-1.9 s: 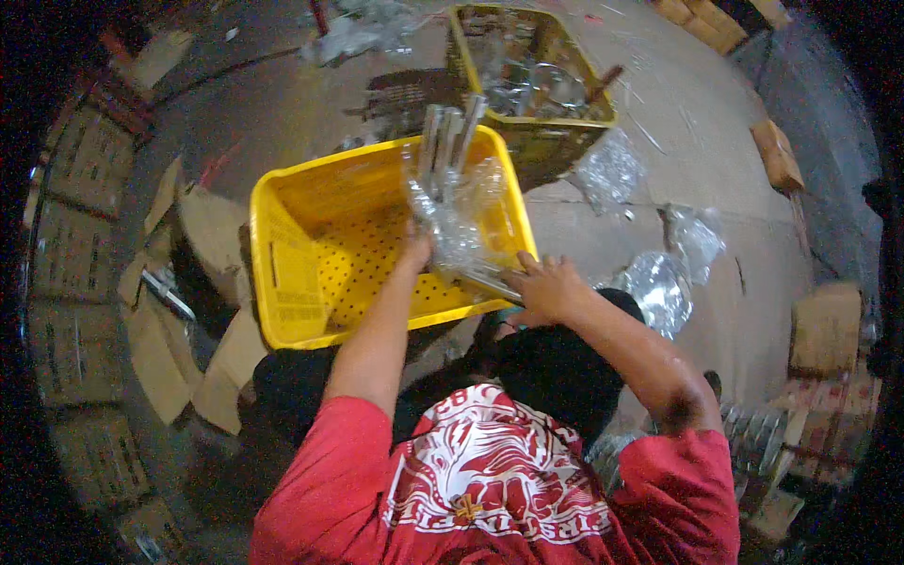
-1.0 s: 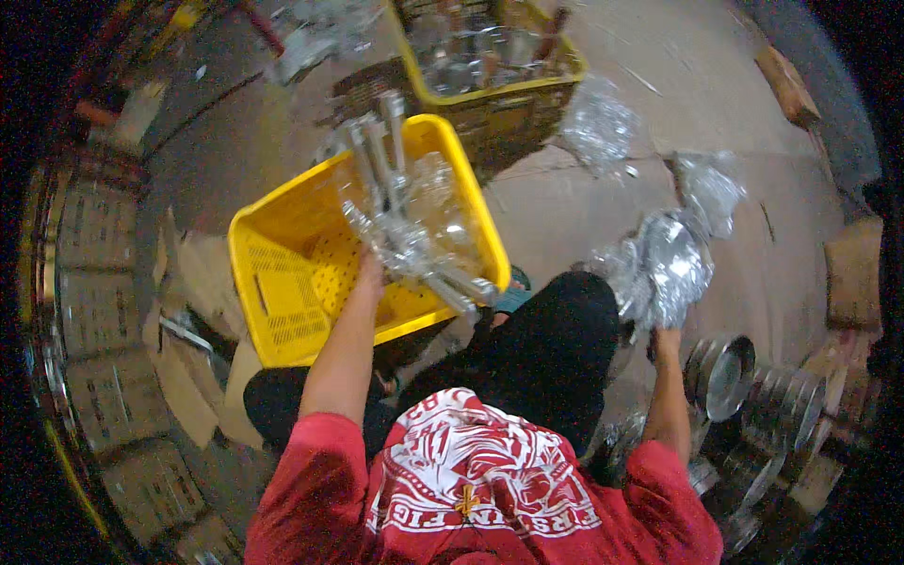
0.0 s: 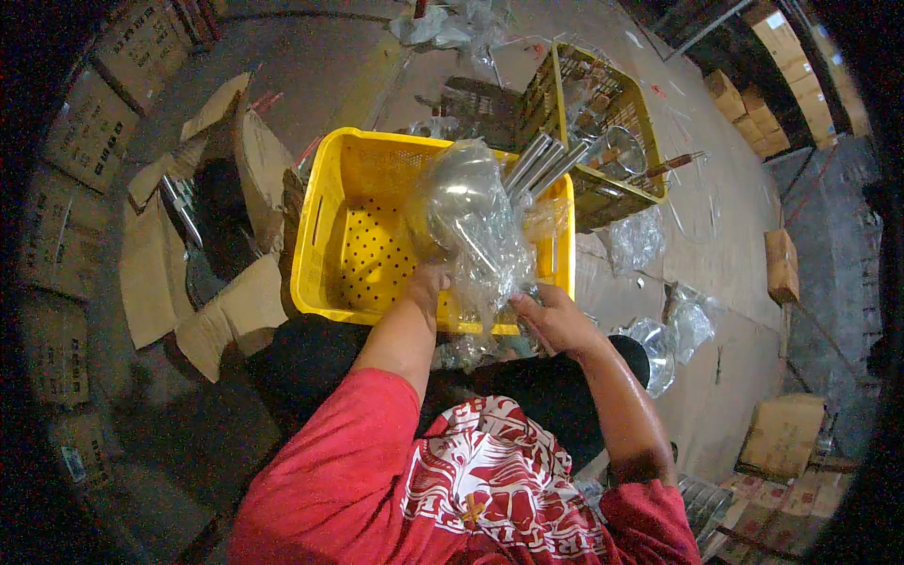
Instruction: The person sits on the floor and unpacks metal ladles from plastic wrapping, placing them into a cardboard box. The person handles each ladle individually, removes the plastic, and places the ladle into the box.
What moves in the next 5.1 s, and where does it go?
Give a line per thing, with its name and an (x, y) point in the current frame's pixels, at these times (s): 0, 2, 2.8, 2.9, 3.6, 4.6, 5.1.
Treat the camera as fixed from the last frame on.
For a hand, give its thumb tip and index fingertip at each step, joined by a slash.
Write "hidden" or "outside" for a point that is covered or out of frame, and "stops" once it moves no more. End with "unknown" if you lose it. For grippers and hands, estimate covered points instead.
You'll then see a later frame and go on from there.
bunch of plastic-wrapped steel ladles: (523, 226) (471, 249) (469, 258) (470, 258) (502, 267) (504, 245) (500, 247)
plastic-wrapped steel ladle: hidden (641, 367) (664, 386) (673, 387) (599, 203) (484, 201) (488, 195)
left hand: (444, 226)/(451, 241) (448, 228)/(428, 227) (444, 234)/(423, 236) (446, 234)/(425, 238) (475, 238)/(460, 236) (486, 241)/(481, 240) (476, 219)/(449, 217)
right hand: (512, 302)/(514, 299) (626, 393)/(621, 397) (629, 412)/(619, 411) (639, 416)/(628, 412) (646, 365)/(666, 322) (515, 200)/(518, 193) (510, 246)/(514, 209)

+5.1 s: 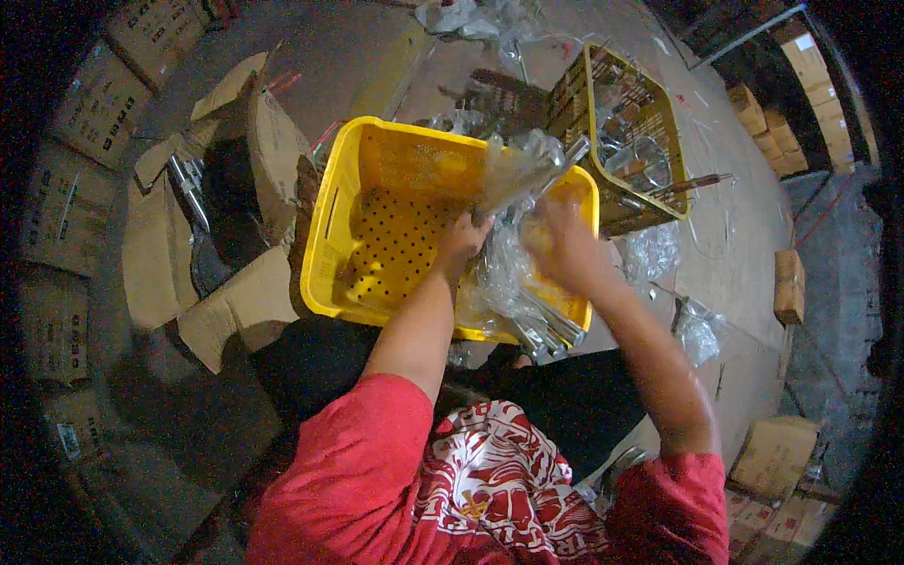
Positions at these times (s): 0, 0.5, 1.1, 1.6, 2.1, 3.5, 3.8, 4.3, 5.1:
bunch of plastic-wrapped steel ladles: (514, 249) (512, 248) (464, 235) (455, 232) (463, 238) hidden (496, 239) (511, 251) hidden
plastic-wrapped steel ladle: (653, 370) (653, 370) (660, 380) (642, 378) (631, 382) (473, 260) (466, 271) hidden hidden
plastic-wrapped steel ladle: hidden hidden hidden hidden hidden (658, 377) (658, 377) (658, 377) (631, 383)
left hand: (492, 219)/(464, 214) (480, 202)/(450, 203) (444, 219)/(428, 211) (439, 214)/(427, 208) (449, 222)/(433, 217) unknown
right hand: (527, 255)/(533, 217) (527, 347)/(532, 316) (641, 375)/(636, 379) (613, 372)/(619, 403) (588, 393)/(586, 400) (504, 297)/(517, 289) (474, 315)/(490, 305) (486, 343)/(494, 313) (599, 383)/(586, 385)

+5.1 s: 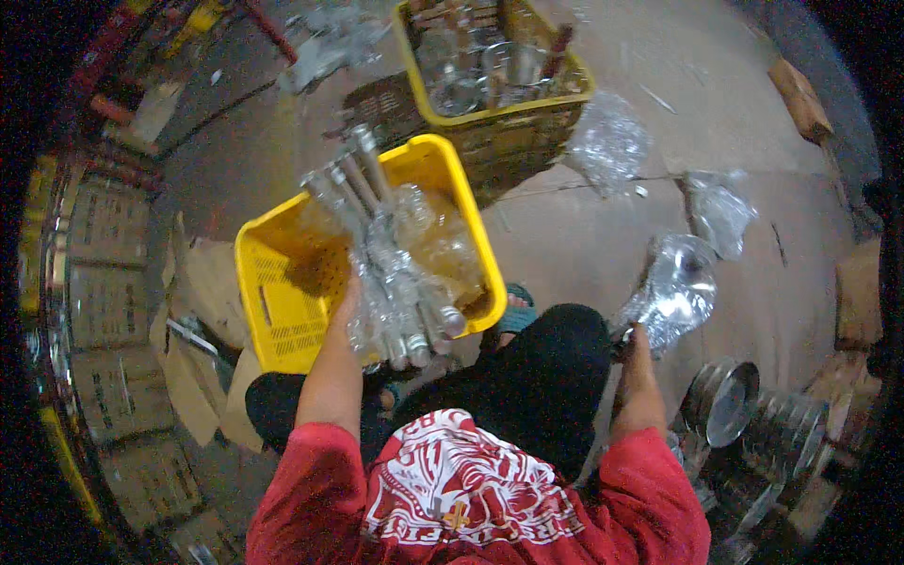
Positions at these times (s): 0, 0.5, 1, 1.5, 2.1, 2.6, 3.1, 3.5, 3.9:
bunch of plastic-wrapped steel ladles: hidden hidden (448, 239) (479, 247) (449, 238) (450, 247) (451, 250) (423, 251) (392, 249)
plastic-wrapped steel ladle: (670, 299) (676, 296) (758, 128) (332, 231) (386, 228) (391, 224) (394, 217) hidden hidden
plastic-wrapped steel ladle: hidden hidden (640, 298) (640, 298) (640, 298) (640, 298) (640, 298) (640, 298) (670, 298)
right hand: (630, 317)/(621, 323) (653, 325)/(648, 332) (690, 361)/(691, 338) (402, 256)/(422, 252) (342, 196)/(341, 178) (350, 172)/(354, 158) (354, 163)/(350, 153) (637, 182)/(644, 171) (627, 358)/(642, 361)

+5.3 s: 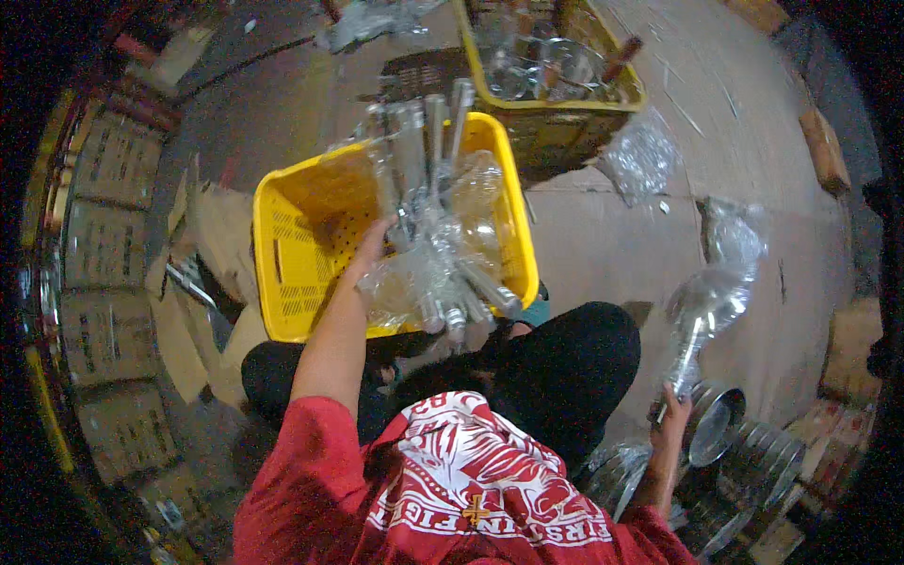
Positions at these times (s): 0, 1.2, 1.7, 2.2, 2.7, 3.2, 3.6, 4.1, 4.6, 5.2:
bunch of plastic-wrapped steel ladles: (438, 233) (447, 199) (442, 218) (446, 205) (454, 211) (457, 210) (460, 195) (446, 204) (447, 204) (463, 216)
plastic-wrapped steel ladle: (702, 319) (343, 257) (374, 223) (426, 238) hidden hidden hidden hidden hidden hidden
left hand: (391, 218)/(400, 221) (448, 261)/(459, 259) (426, 223)/(439, 224) (442, 232)/(415, 216) (448, 234)/(426, 206) (461, 235)/(429, 201) (446, 225)/(426, 209) (249, 258)/(251, 253) (415, 231)/(394, 220) (451, 235)/(414, 222)
right hand: (669, 385)/(671, 385) (384, 250)/(399, 235) (394, 219)/(408, 209) (413, 303)/(420, 296) (457, 312)/(453, 282) (435, 316)/(449, 274) (429, 296)/(444, 257) (435, 275)/(448, 256) (428, 279)/(445, 256) (432, 206)/(478, 193)

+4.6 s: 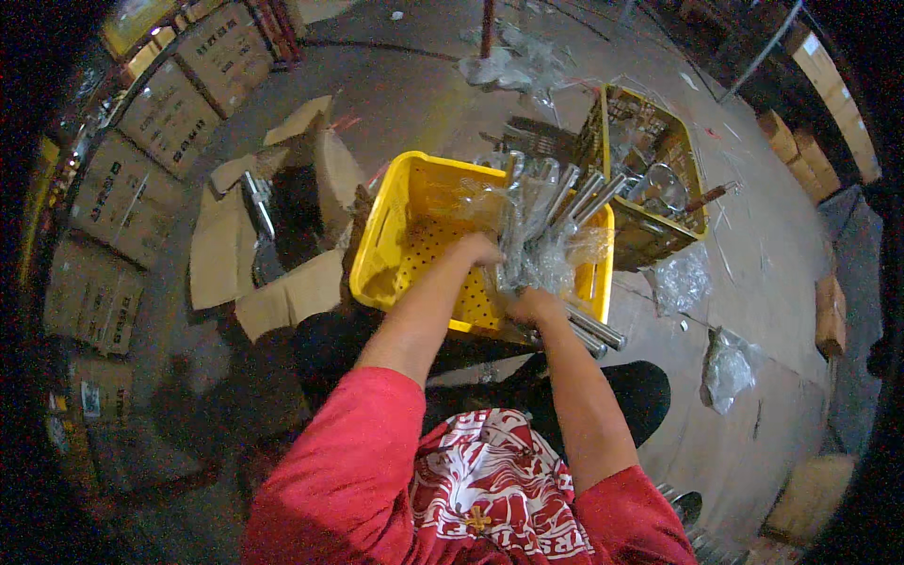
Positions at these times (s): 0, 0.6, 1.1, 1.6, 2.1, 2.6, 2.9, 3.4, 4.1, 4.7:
bare steel ladle: hidden hidden (265, 247) (265, 247) (265, 246) (266, 244) (265, 239) (244, 202) (289, 208) (294, 210)
left hand: (508, 264)/(486, 248) (521, 283)/(490, 259) (519, 295)/(498, 266) (513, 285)/(504, 272) (307, 195)/(305, 193) (273, 267)/(270, 266) (259, 263)/(256, 259) (224, 209)/(214, 209) (262, 209)/(257, 204) (264, 212)/(254, 206)
right hand: (508, 307)/(522, 295) (530, 251)/(560, 258) (508, 263)/(562, 247) (507, 264)/(557, 247) (511, 266)/(562, 248) (517, 269)/(570, 251) (519, 269)/(570, 249) (513, 266)/(563, 247) stops

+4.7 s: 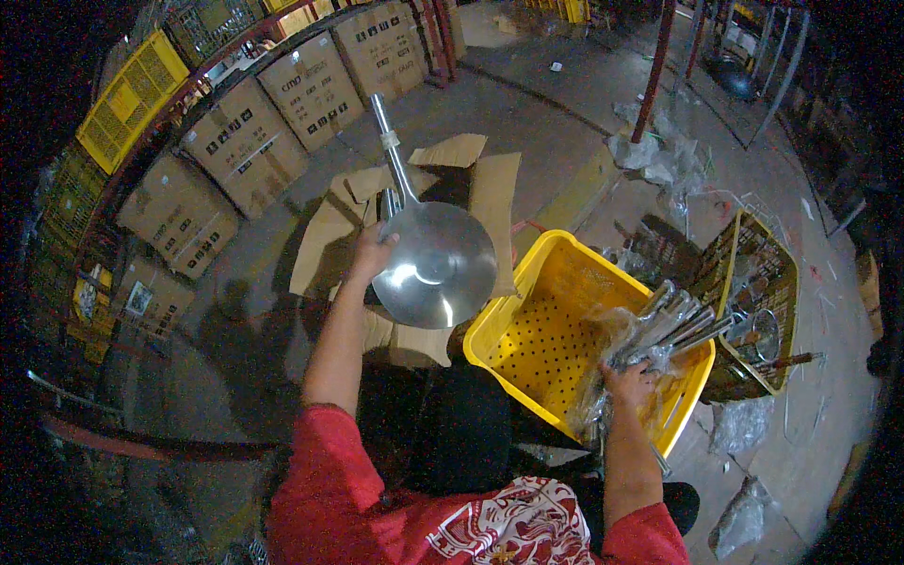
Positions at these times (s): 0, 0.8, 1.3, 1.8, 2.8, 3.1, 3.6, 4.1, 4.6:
bare steel ladle: (428, 247) (507, 258) (569, 327) (603, 333) (610, 327) stops
bare steel ladle: hidden hidden hidden hidden hidden hidden (436, 263) (430, 222) (382, 168)
left hand: (398, 237)/(388, 225) (466, 247)/(467, 230) (568, 317)/(566, 316) (593, 361)/(588, 353) (605, 373)/(604, 361) (431, 250)/(431, 249) (431, 259)/(427, 260) (428, 269)/(407, 261) (376, 245)/(388, 247)
right hand: (602, 369)/(652, 361) (601, 367)/(651, 359) (599, 367)/(648, 361) (599, 369)/(644, 362) (597, 379)/(632, 349) stops

